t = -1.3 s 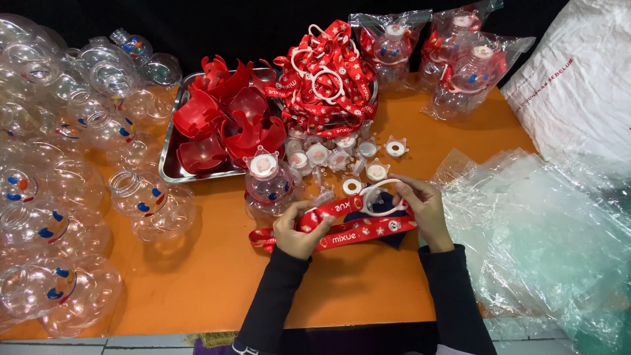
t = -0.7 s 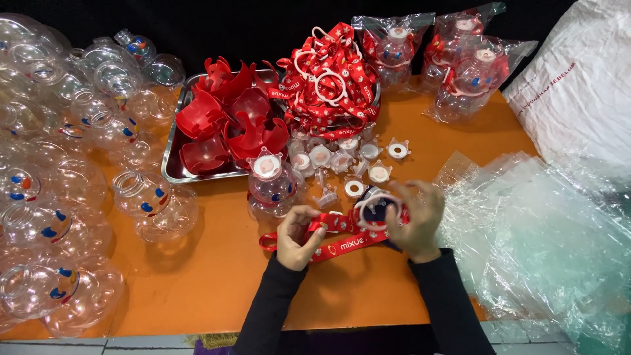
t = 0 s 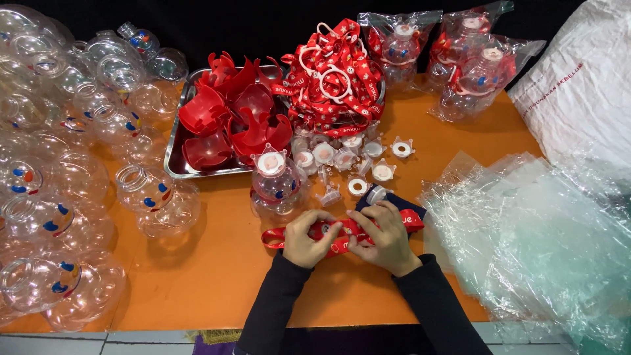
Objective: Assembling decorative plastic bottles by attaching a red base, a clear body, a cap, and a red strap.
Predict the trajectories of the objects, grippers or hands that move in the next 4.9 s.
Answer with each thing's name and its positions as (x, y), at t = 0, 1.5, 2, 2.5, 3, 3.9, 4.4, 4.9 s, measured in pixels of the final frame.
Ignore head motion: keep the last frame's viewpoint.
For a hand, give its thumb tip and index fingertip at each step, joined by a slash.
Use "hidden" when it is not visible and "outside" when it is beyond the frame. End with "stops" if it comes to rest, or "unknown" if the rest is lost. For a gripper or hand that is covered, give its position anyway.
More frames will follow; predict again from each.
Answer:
red printed strap with white ring: (340, 233) (337, 233) (336, 229) (349, 227) (342, 227) (340, 215) (341, 215) (348, 227)
left hand: (340, 223)/(335, 220) (295, 213)/(293, 240) (295, 223)/(289, 242) (330, 244)/(311, 209) (294, 230)/(282, 229) (267, 237)/(258, 222) (266, 234)/(264, 222) (277, 267)/(271, 252)
right hand: (351, 231)/(350, 214) (365, 227)/(359, 208) (371, 228)/(365, 208) (385, 223)/(388, 206) (397, 210)/(399, 190) (433, 196)/(425, 180) (432, 196)/(425, 181) (440, 191)/(428, 183)

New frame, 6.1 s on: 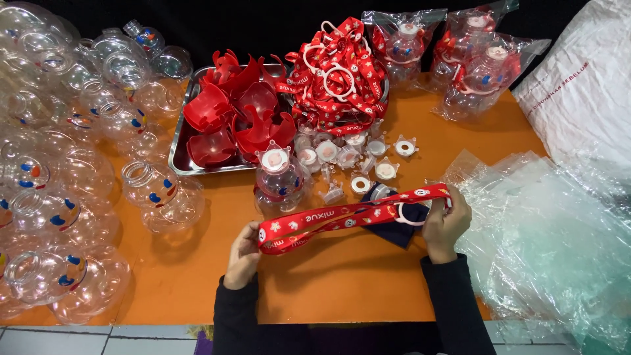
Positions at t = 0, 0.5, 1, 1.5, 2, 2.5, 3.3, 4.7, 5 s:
red printed strap with white ring: (350, 216) (334, 217) (333, 216) (356, 226) (354, 234) (338, 235) (356, 214) (390, 230) (384, 233)
clear snowman bottle with white cap: (281, 184) (281, 184) (281, 184) (281, 184) (281, 184) (281, 184) (281, 184) (281, 195) (310, 232)
left hand: (262, 255)/(264, 225) (232, 228)/(225, 224) (235, 231)/(233, 224) (272, 253)/(268, 218) (366, 245)/(358, 211) (312, 237)/(320, 226) (300, 227)/(291, 215) (300, 214)/(257, 175) (331, 257)/(288, 205)
right hand: (438, 193)/(435, 188) (425, 197)/(426, 195) (419, 195)/(425, 186) (417, 199)/(422, 191) (361, 226)/(366, 217) (392, 207)/(386, 190) (425, 160)/(425, 145) (380, 201)/(389, 183) (380, 201)/(392, 181)

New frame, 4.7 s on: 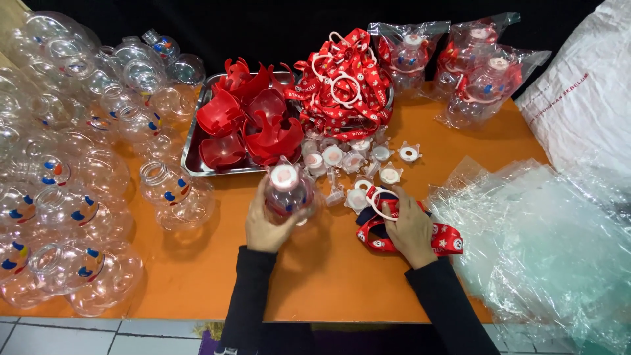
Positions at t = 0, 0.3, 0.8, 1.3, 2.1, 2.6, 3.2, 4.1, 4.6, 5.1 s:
red printed strap with white ring: (394, 233) (388, 235) (396, 217) (349, 188) (344, 197) (349, 211) (357, 234) (355, 247) (356, 249) (361, 250)
clear snowman bottle with white cap: (289, 195) (316, 230) (329, 237) stops
left hand: (307, 214)/(266, 176) (336, 256)/(296, 205) (350, 258)/(307, 210) (300, 259)/(286, 199) (308, 169)/(293, 171) (321, 251)/(316, 195) (317, 229)/(315, 220) (307, 215)/(310, 209) (311, 215)/(307, 223) (311, 209)/(307, 227)
right hand: (384, 203)/(394, 187) (384, 204)/(396, 185) (413, 142)/(436, 122) (345, 137)/(356, 105) (367, 196)/(356, 172) (365, 216)/(364, 193) (350, 233)/(348, 225) (351, 226)/(357, 229) (355, 212)/(354, 222) (345, 209)/(350, 224)

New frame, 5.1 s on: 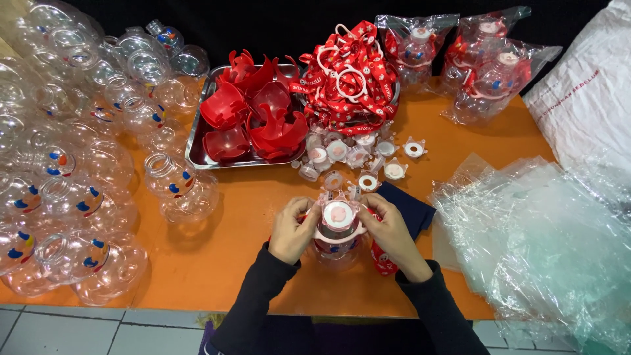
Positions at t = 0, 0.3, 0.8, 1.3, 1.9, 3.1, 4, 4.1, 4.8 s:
left hand: (317, 203)/(313, 221) (308, 202)/(310, 222) (302, 208)/(301, 227) (308, 213)/(308, 229) (314, 230)/(324, 205) (329, 258)/(333, 211) (344, 265)/(330, 210) (328, 249)/(330, 210) (344, 265)/(332, 211)
right hand: (351, 203)/(357, 219) (357, 201)/(362, 219) (360, 201)/(366, 219) (359, 210)/(368, 225) (358, 210)/(364, 224) (353, 249)/(354, 206) (349, 260)/(352, 208) stops

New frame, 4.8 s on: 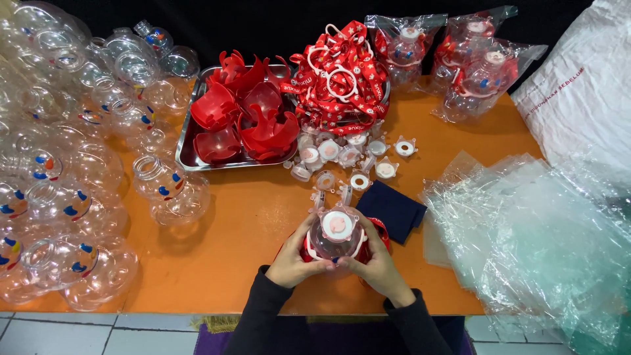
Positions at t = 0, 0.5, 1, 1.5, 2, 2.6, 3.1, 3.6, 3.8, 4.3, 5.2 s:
red printed strap with white ring: (363, 248) (366, 250) (366, 251) (364, 248) (367, 252) (365, 247) (368, 249) (368, 252) (368, 252) (371, 253) (377, 255)
left hand: (335, 264)/(324, 211) (336, 272)/(325, 211) (326, 254)/(326, 216) (329, 264)/(323, 212) (341, 264)/(325, 217) (337, 269)/(324, 212) (340, 272)/(325, 216) (334, 263)/(325, 212) (328, 261)/(306, 211) (359, 245)/(318, 209) (359, 248)/(325, 208)
right hand: (339, 260)/(347, 210) (346, 262)/(352, 212) (344, 263)/(354, 213) (337, 257)/(348, 211) (342, 266)/(349, 212) (336, 258)/(345, 207) (340, 269)/(353, 209) (360, 263)/(355, 210) (357, 263)/(353, 220) (353, 254)/(356, 218) (388, 235)/(393, 243)

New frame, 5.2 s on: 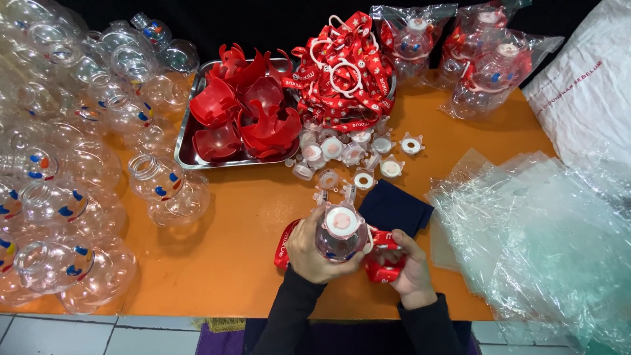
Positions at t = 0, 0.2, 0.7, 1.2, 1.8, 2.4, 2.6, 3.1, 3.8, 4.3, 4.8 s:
red printed strap with white ring: (381, 254) (385, 257) (384, 258) (397, 252) (308, 238) (300, 240) (301, 237) (286, 228) (286, 228) (383, 261) (384, 268)
left hand: (363, 250)/(327, 208) (365, 249)/(329, 207) (363, 254)/(327, 207) (318, 254)/(330, 206) (315, 220)/(306, 251) (295, 233)/(278, 252) (299, 231)/(285, 250) (366, 258)/(327, 188) (361, 260)/(331, 204) (365, 265)/(331, 203) (360, 262)/(332, 208)
right hand: (393, 234)/(398, 242) (399, 238)/(410, 252) (379, 235)/(385, 247) (329, 244)/(353, 200) (334, 242)/(355, 206) (329, 245)/(352, 204) (328, 246)/(350, 203) (388, 234)/(360, 194) (379, 233)/(363, 209) (371, 235)/(382, 255) (392, 237)/(395, 244)

